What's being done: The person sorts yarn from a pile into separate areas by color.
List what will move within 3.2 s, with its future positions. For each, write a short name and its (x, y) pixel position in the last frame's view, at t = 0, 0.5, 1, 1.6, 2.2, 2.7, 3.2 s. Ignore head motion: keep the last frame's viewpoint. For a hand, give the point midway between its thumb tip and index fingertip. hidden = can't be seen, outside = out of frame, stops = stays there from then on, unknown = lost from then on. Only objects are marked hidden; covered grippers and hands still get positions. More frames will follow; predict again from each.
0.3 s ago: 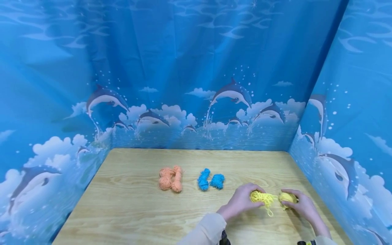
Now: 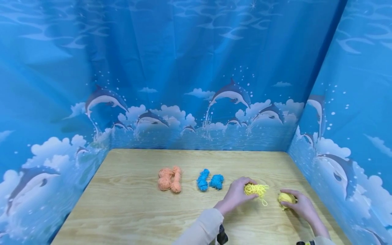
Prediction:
loose yellow yarn bundle: (255, 190) (244, 181) (242, 181) stops
wound yellow yarn ball: (287, 199) (286, 199) (286, 199) (280, 189) (268, 180) (257, 184) (255, 187)
left hand: (258, 191) (245, 181) (242, 181) (241, 180) (237, 181) (237, 182) (233, 179)
right hand: (280, 197) (280, 197) (281, 199) (275, 188) (264, 181) (253, 184) (253, 180)

